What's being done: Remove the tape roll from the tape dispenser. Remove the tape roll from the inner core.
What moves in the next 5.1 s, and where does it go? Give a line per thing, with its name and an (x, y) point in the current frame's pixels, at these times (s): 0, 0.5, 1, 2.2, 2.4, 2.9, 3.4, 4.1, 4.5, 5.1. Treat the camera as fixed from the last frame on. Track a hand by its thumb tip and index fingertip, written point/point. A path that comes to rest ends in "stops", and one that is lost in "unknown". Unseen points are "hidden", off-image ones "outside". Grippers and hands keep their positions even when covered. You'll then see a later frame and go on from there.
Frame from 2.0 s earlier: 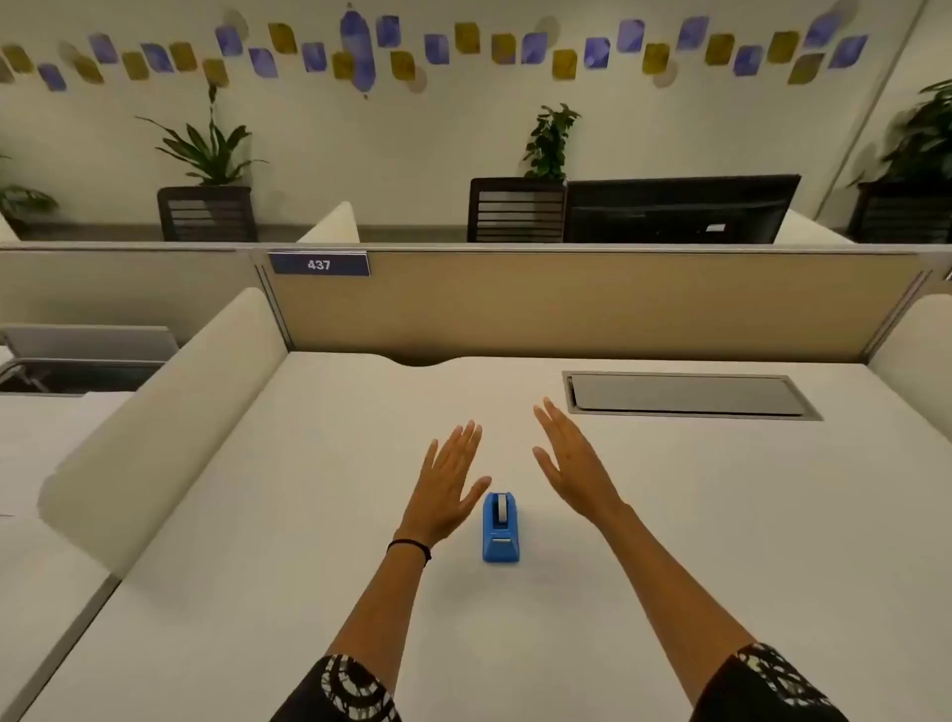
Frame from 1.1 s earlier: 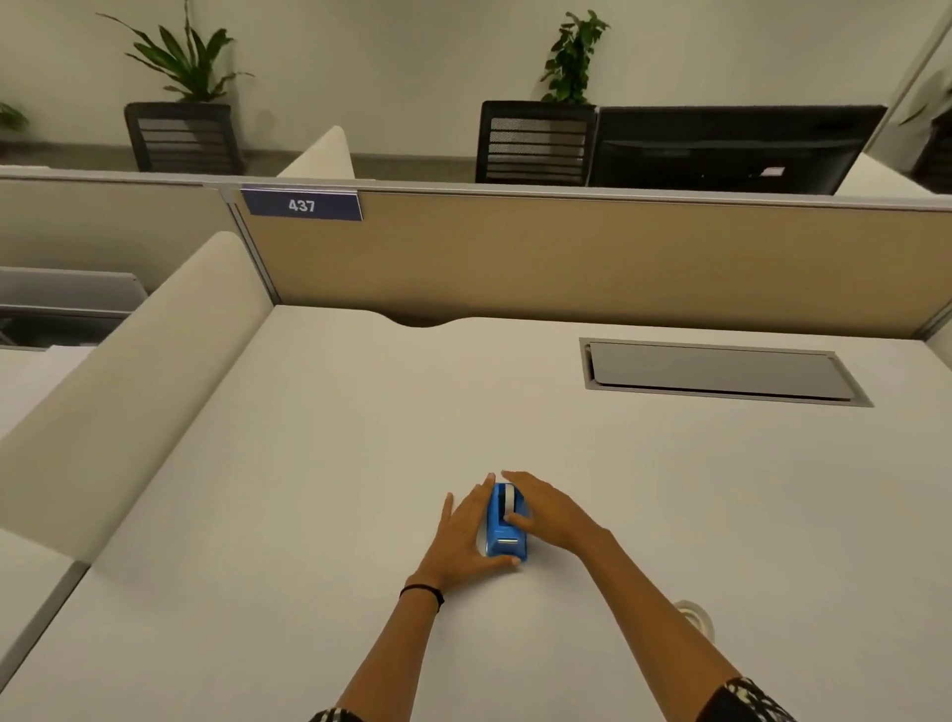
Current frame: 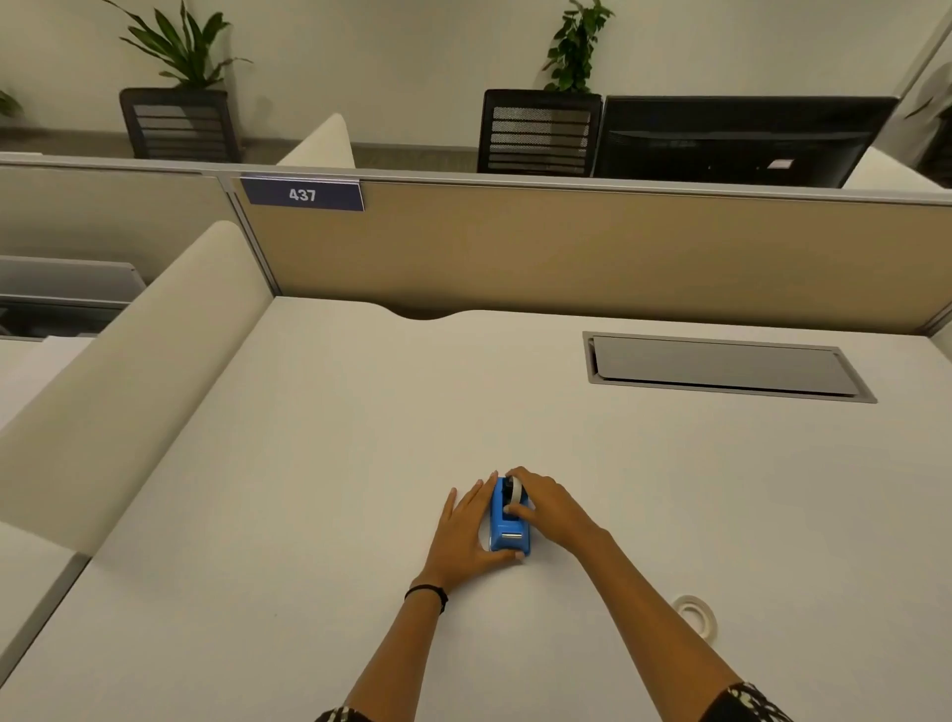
small thin tape roll: (516, 490) (516, 494) (520, 494) (521, 494) (521, 499) hidden hidden (562, 497) (544, 595) (538, 613)
black inner core: (509, 490) (510, 494) (516, 492) (515, 496) hidden hidden hidden (559, 495) (544, 594) (537, 609)
left hand: (526, 546)/(500, 474) (496, 516)/(478, 478) (525, 552)/(497, 487) (530, 548)/(490, 487) (530, 549)/(489, 489) (531, 549)/(491, 489) (528, 548)/(491, 489) (504, 524)/(496, 492) (546, 588)/(552, 578) (541, 618)/(531, 593)
right hand: (504, 503)/(507, 487) (507, 505)/(512, 461) (514, 504)/(512, 489) (518, 507)/(510, 468) (518, 504)/(512, 482) (520, 499)/(522, 503) (517, 504)/(517, 494) (542, 511)/(537, 481) (531, 597)/(526, 548) (541, 609)/(542, 594)

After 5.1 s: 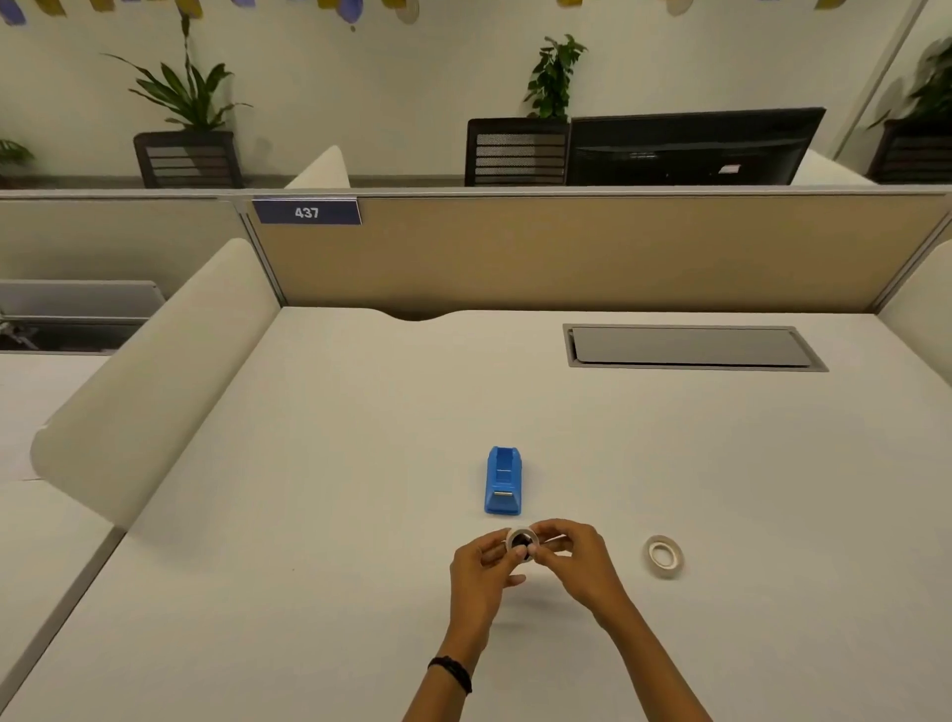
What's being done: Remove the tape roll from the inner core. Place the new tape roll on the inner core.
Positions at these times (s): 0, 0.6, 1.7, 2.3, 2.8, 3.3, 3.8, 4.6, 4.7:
small thin tape roll: (522, 543) (525, 549) (532, 551) (532, 545) (539, 547) (609, 447) (629, 437) stops
larger full tape roll: (663, 557) (663, 557) (663, 557) (663, 557) (663, 557) (663, 557) (663, 557) (656, 559) (632, 549)
left hand: (525, 546)/(517, 529) (528, 551)/(520, 534) (519, 537)/(528, 535) (521, 534)/(530, 533) (526, 540)/(538, 537) (523, 533)/(530, 532) (514, 530)/(524, 525) (502, 534)/(510, 530) (502, 533)/(511, 530)
right hand: (526, 543)/(526, 530) (529, 547)/(530, 536) (538, 547)/(541, 537) (537, 545)/(537, 534) (542, 546)/(537, 536) (616, 453)/(617, 451) (660, 469)/(654, 461) (643, 577)/(643, 540) (621, 560)/(627, 526)

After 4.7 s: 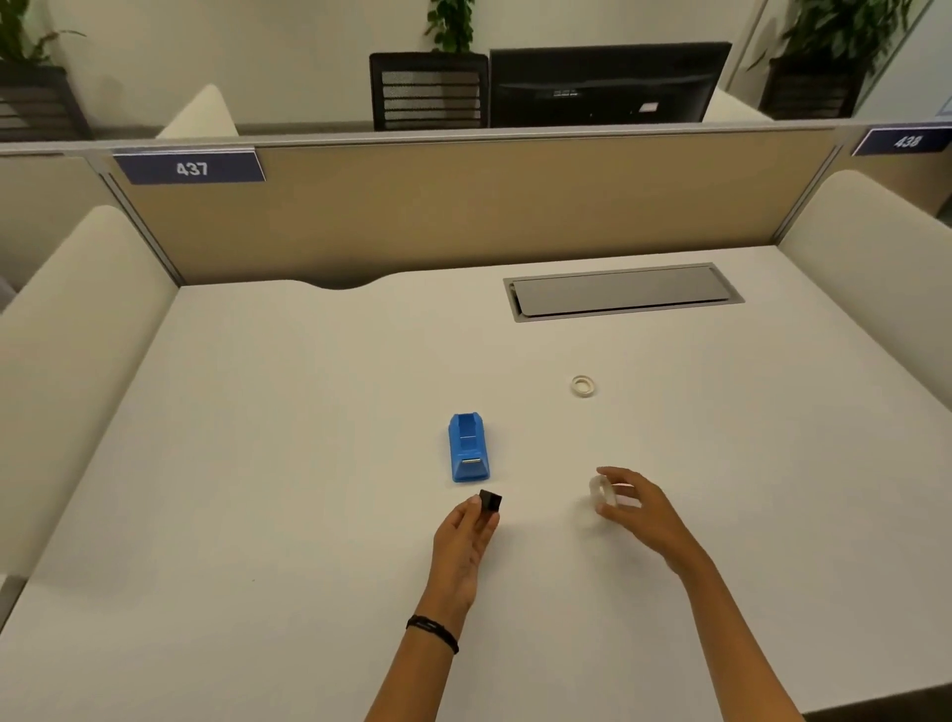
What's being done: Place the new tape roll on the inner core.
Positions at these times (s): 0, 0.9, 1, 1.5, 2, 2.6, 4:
black inner core: (491, 502) (517, 498) (521, 498) (534, 501) (536, 501) (536, 498) (531, 506)
larger full tape roll: (602, 493) (572, 479) (572, 478) (578, 476) (571, 483) (549, 496) (525, 506)
left hand: (478, 501)/(487, 496) (505, 496)/(509, 493) (507, 495)/(512, 492) (519, 500)/(523, 497) (522, 500)/(522, 492) (526, 500)/(530, 480) (515, 497)/(513, 486)
right hand: (594, 505)/(595, 472) (570, 481)/(566, 460) (570, 485)/(566, 459) (576, 486)/(572, 466) (569, 495)/(564, 465) (542, 500)/(540, 476) (514, 521)/(509, 484)

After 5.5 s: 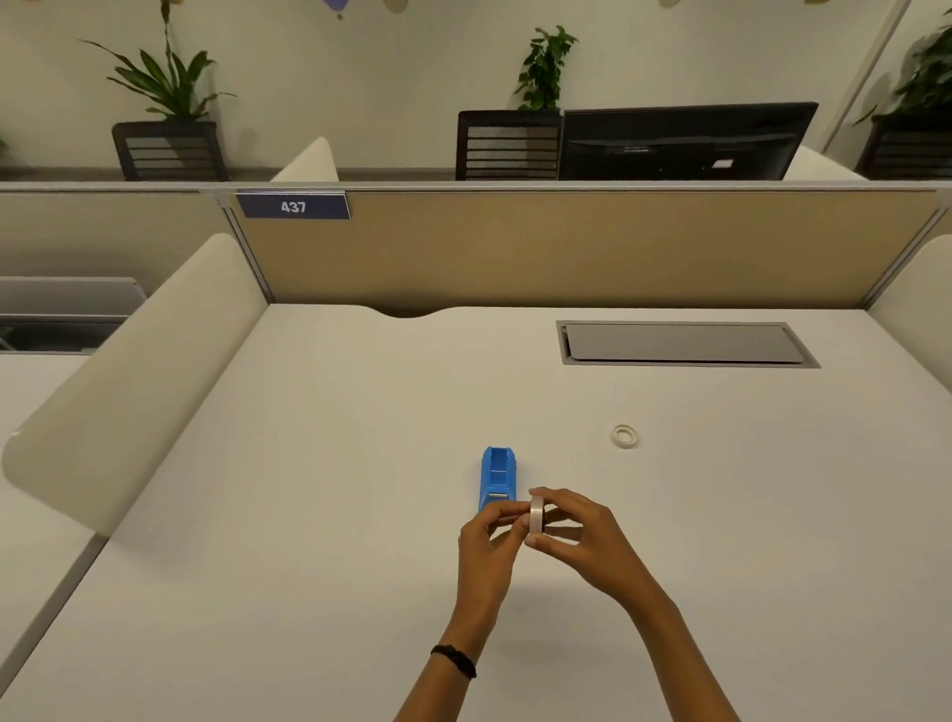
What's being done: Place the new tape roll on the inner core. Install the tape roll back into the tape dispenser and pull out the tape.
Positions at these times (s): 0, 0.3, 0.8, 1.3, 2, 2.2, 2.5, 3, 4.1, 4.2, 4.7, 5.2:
black inner core: (535, 517) (524, 513) (512, 519) hidden hidden hidden hidden hidden hidden hidden hidden hidden
larger full tape roll: (537, 517) (524, 513) (507, 522) (510, 508) (498, 500) (502, 499) (511, 505) (499, 457) stops
left hand: (528, 513)/(530, 500) (516, 512)/(518, 501) (499, 513)/(500, 501) (506, 507)/(504, 493) (497, 504)/(495, 495) (500, 499)/(500, 491) (503, 509)/(506, 498) (479, 462)/(477, 447) (496, 461)/(485, 445) stops
right hand: (521, 534)/(524, 491) (509, 531)/(511, 488) (495, 536)/(486, 492) (502, 507)/(503, 483) (493, 500)/(489, 477) (498, 501)/(494, 477) (495, 518)/(500, 486) (487, 468)/(491, 439) (491, 468)/(491, 442) (489, 468)/(489, 442) (497, 463)/(490, 449) (498, 464)/(497, 447)

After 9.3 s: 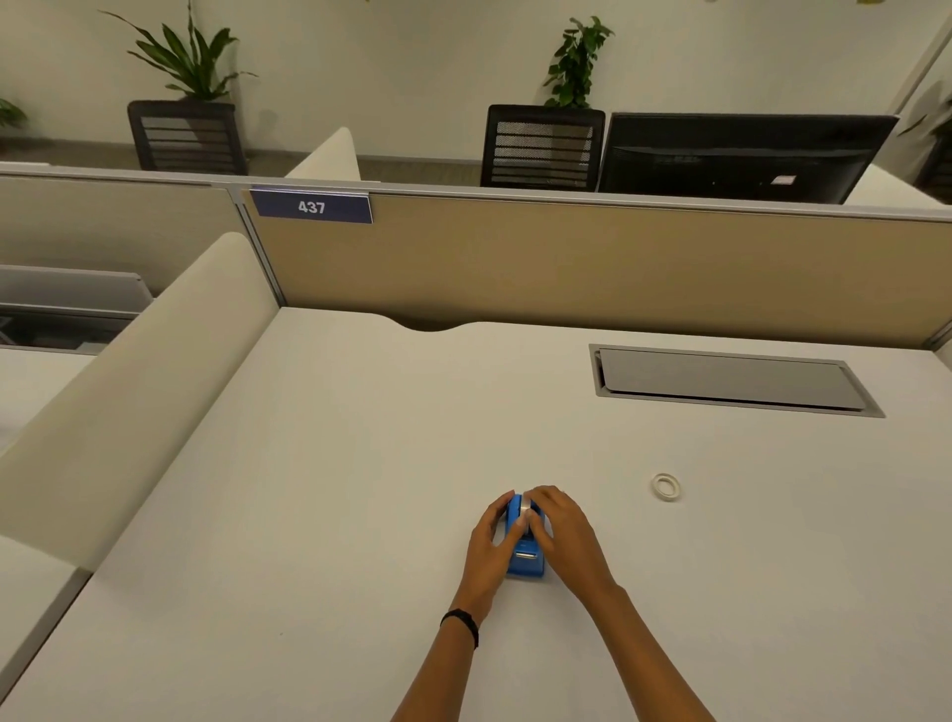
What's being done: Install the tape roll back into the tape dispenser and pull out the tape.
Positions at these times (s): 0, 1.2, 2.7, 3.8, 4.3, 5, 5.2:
right hand: (527, 509)/(523, 496) (525, 510)/(527, 511) (520, 511)/(528, 513) (522, 506)/(528, 515) (523, 503)/(527, 510) stops

